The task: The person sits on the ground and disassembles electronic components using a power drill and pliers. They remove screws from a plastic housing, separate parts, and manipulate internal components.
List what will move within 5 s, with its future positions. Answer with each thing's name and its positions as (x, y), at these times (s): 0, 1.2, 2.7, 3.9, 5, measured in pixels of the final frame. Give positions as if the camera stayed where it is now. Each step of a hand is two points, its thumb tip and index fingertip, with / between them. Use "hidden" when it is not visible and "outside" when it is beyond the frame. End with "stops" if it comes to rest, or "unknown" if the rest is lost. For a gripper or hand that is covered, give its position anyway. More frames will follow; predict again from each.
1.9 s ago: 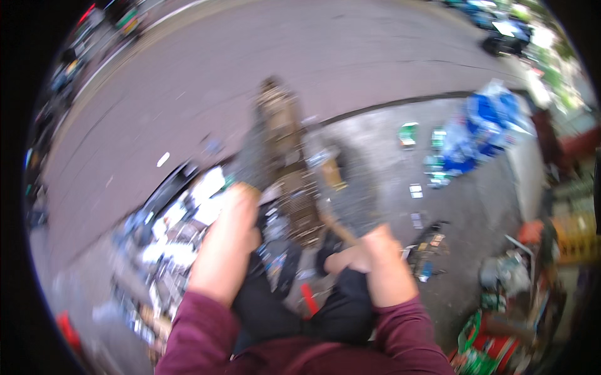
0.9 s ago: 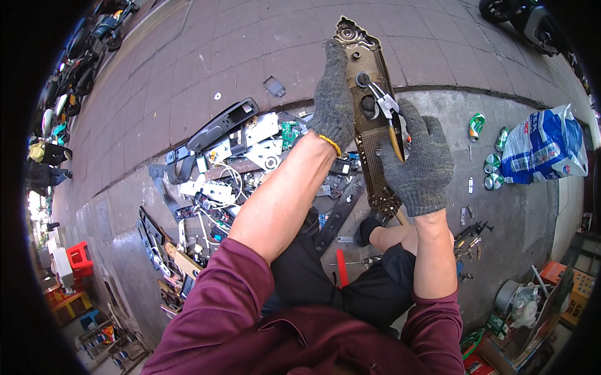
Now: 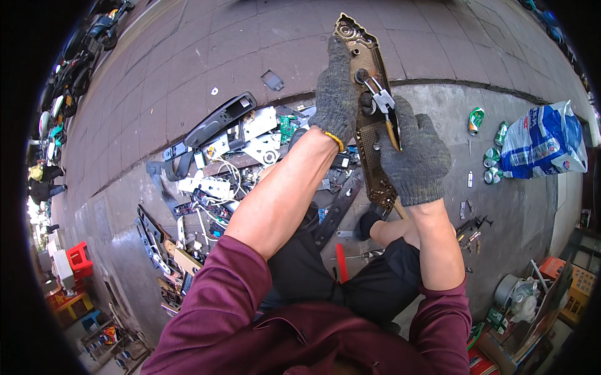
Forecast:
ornate bronze door lock plate: (370, 114) (367, 103) (369, 99) (374, 135) (373, 142)
yellow-handled pliers: (386, 111) (380, 108) (378, 115) (403, 119) (408, 147)
small metal thumb-turn knob: (362, 76) (360, 73) (367, 84) (380, 99) hidden
left hand: (337, 44)/(367, 62) (332, 44)/(362, 52) (353, 58)/(373, 77) (377, 65)/(390, 87) (403, 113)/(395, 117)
right hand: (388, 136)/(400, 102) (375, 133)/(395, 102) (372, 143)/(384, 127) (390, 137)/(410, 117) (405, 144)/(411, 148)

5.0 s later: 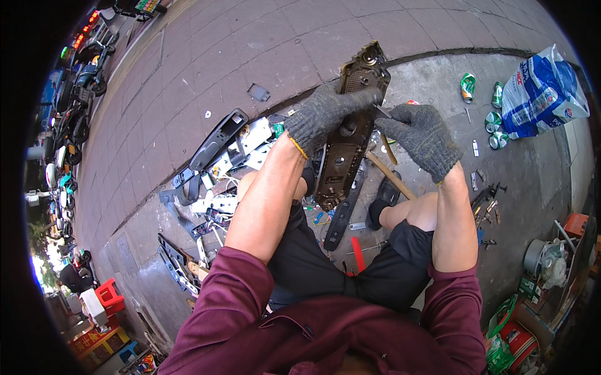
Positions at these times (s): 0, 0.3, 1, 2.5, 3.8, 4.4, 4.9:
ornate bronze door lock plate: (349, 129) (353, 131) (356, 125) (348, 112) (341, 106) (358, 95) (364, 90)
small metal thumb-turn knob: hidden hidden hidden (336, 75) hidden (261, 78) (297, 76)
left hand: (370, 94)/(367, 100) (381, 116)/(375, 112) (378, 102)/(367, 95) (303, 53)/(333, 52) (314, 70)/(328, 71) (259, 69)/(268, 69) (267, 53)/(305, 58)
right hand: (380, 124)/(391, 127) (384, 128)/(389, 133) (382, 104)/(389, 109) (354, 121)/(351, 126) (352, 113)/(350, 116) (369, 109)/(385, 104) (369, 85)/(372, 94)

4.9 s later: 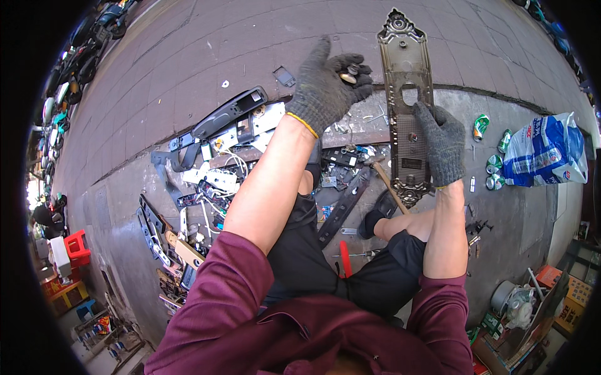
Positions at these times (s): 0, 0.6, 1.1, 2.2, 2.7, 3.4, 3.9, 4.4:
ornate bronze door lock plate: (408, 108) (178, 115) (184, 319) hidden hidden hidden hidden hidden
black lock body with white cable: hidden hidden hidden hidden (471, 233) (471, 233) (467, 229) (470, 195)
left hand: (329, 42)/(362, 60) (154, 105)/(156, 93) (195, 330)/(193, 331) (226, 271)/(226, 266) (322, 132)/(325, 114) (445, 273)/(447, 269) (457, 244)/(459, 242) (494, 258)/(502, 253)
right hand: (416, 105)/(414, 114) (460, 104)/(452, 103) (434, 87)/(430, 85) (433, 209)/(432, 217) (365, 268)/(365, 268) (426, 246)/(422, 247) (452, 232)/(459, 236) (458, 222)/(456, 212)

